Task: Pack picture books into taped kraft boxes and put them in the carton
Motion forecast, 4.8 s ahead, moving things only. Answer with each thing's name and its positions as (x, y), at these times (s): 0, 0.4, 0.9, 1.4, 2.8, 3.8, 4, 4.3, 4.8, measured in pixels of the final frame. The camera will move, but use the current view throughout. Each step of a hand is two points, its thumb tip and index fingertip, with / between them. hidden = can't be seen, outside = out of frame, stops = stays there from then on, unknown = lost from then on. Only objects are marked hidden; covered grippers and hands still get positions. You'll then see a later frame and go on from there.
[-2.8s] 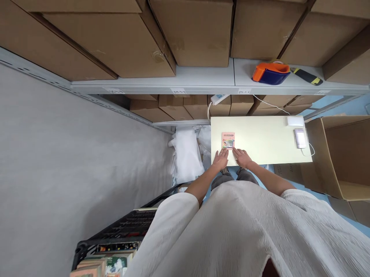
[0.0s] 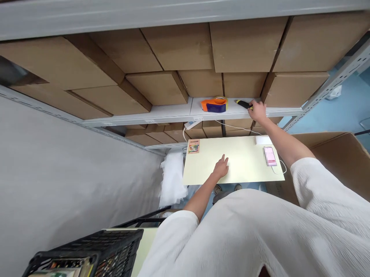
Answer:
black and yellow utility knife: (244, 105) (255, 118) (259, 157) (260, 159) stops
orange and blue tape dispenser: (214, 105) (214, 105) (214, 105) (214, 105) (213, 107) (244, 155) (249, 159) stops
left hand: (227, 167)/(228, 158) (230, 168)/(231, 161) (228, 172)/(230, 166) (225, 174)/(227, 169) (207, 172)/(208, 171) (218, 171)/(220, 166) (220, 174)/(222, 168) (221, 174)/(223, 169) (221, 171)/(222, 164)
right hand: (247, 108)/(249, 105) (256, 127)/(258, 122) (259, 162)/(260, 160) (260, 164)/(260, 161) (219, 112)/(219, 103) (244, 161)/(245, 159) (247, 165)/(249, 163) (248, 166)/(249, 164) (243, 158)/(244, 157)

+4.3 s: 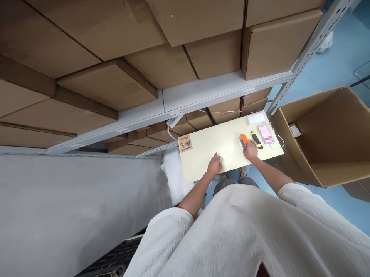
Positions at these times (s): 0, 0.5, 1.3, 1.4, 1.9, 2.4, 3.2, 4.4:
translucent bubble wrap sheet: hidden hidden hidden hidden (173, 174) (173, 174) (177, 173) (158, 187)
left hand: (219, 163)/(220, 158) (218, 161)/(218, 153) (181, 194)/(177, 186) (176, 199)/(173, 192) (175, 196)/(171, 192) (179, 185)/(178, 183) (185, 179)/(184, 179) (137, 192)/(140, 190)
right hand: (245, 149)/(246, 146) (237, 142)/(239, 140) (186, 169)/(187, 165) (180, 173)/(180, 170) (167, 175)/(167, 174) (176, 173)/(176, 173) (183, 175)/(184, 175) (162, 176)/(157, 175)

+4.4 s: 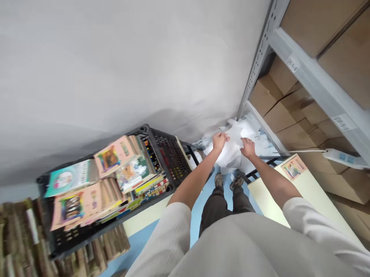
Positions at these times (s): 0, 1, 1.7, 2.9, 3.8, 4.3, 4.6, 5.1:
small pink picture book: (294, 168) (294, 168) (294, 168) (294, 168) (288, 166) (298, 174) (293, 203) (285, 206)
translucent bubble wrap sheet: (231, 148) (284, 195) (270, 191) (272, 195) stops
left hand: (225, 133)/(227, 135) (274, 186)/(277, 186) (269, 184)/(273, 181) (265, 194)/(276, 191) (263, 193)/(274, 191) (263, 191)/(273, 189) (263, 190)/(273, 188) (269, 196)/(277, 191)
right hand: (242, 147)/(241, 140) (295, 223)/(295, 215) (281, 224)/(281, 211) (290, 186)/(290, 185) (282, 170)/(290, 174) (298, 183)/(298, 183) (296, 213)/(294, 213) (293, 228)/(297, 228)

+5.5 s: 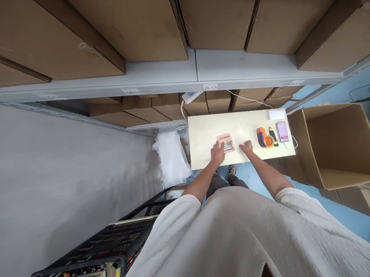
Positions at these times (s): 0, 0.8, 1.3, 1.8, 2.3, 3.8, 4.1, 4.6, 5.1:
small pink picture book: (226, 143) (225, 142) (225, 141) (226, 143) (218, 145) (233, 141) stops
left hand: (224, 154)/(223, 143) (222, 152)/(225, 145) (224, 150)/(226, 146) (228, 144)/(227, 146) (212, 149)/(215, 147) (235, 149)/(237, 145) (237, 151)/(238, 147) stops
right hand: (240, 146)/(244, 144) (227, 153)/(224, 148) (230, 145)/(231, 145) (231, 142)/(229, 145) (220, 147)/(220, 149) (274, 142)/(272, 139) (274, 144)/(273, 140) (274, 143)/(272, 139) (271, 145)/(272, 143)

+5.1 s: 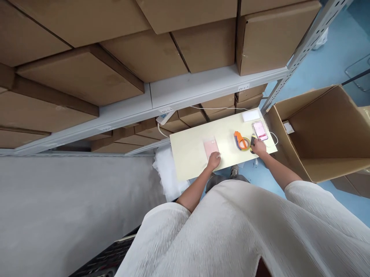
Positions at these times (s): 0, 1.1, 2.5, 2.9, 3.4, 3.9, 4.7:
black and yellow utility knife: (253, 144) (217, 142) (200, 164) (199, 165) (209, 154) (229, 132) (214, 77)
left hand: (218, 158)/(221, 154) (202, 164)/(205, 160) (187, 170)/(191, 164) (187, 170)/(190, 166) (197, 166)/(200, 160) (211, 159)/(214, 156) (214, 160)/(215, 155)
right hand: (252, 146)/(253, 144) (220, 145)/(219, 145) (203, 163)/(206, 165) (203, 165)/(207, 168) (213, 156)/(213, 157) (231, 134)/(232, 133) (221, 80)/(218, 75)

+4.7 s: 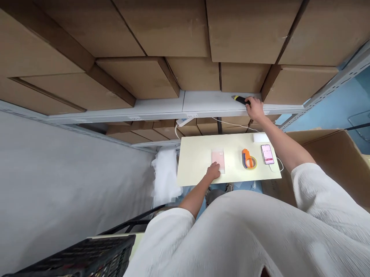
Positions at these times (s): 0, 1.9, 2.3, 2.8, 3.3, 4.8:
small pink picture book: (218, 161) (205, 162) (203, 161) (186, 150) (185, 147) (185, 155)
black and yellow utility knife: (242, 100) (249, 100) stops
translucent bubble wrap sheet: (218, 161) (206, 163) (204, 162) (187, 151) (186, 148) (186, 156)
left hand: (218, 172)/(220, 168) (201, 167)/(200, 161) (200, 170)/(201, 164) (184, 161)/(185, 154) (187, 162)/(188, 156) (197, 197)/(192, 186)
right hand: (246, 104)/(244, 99) (212, 167)/(212, 165) (211, 167)/(212, 166) (194, 155)/(195, 154) (194, 154)/(195, 152) (207, 181)/(204, 180)

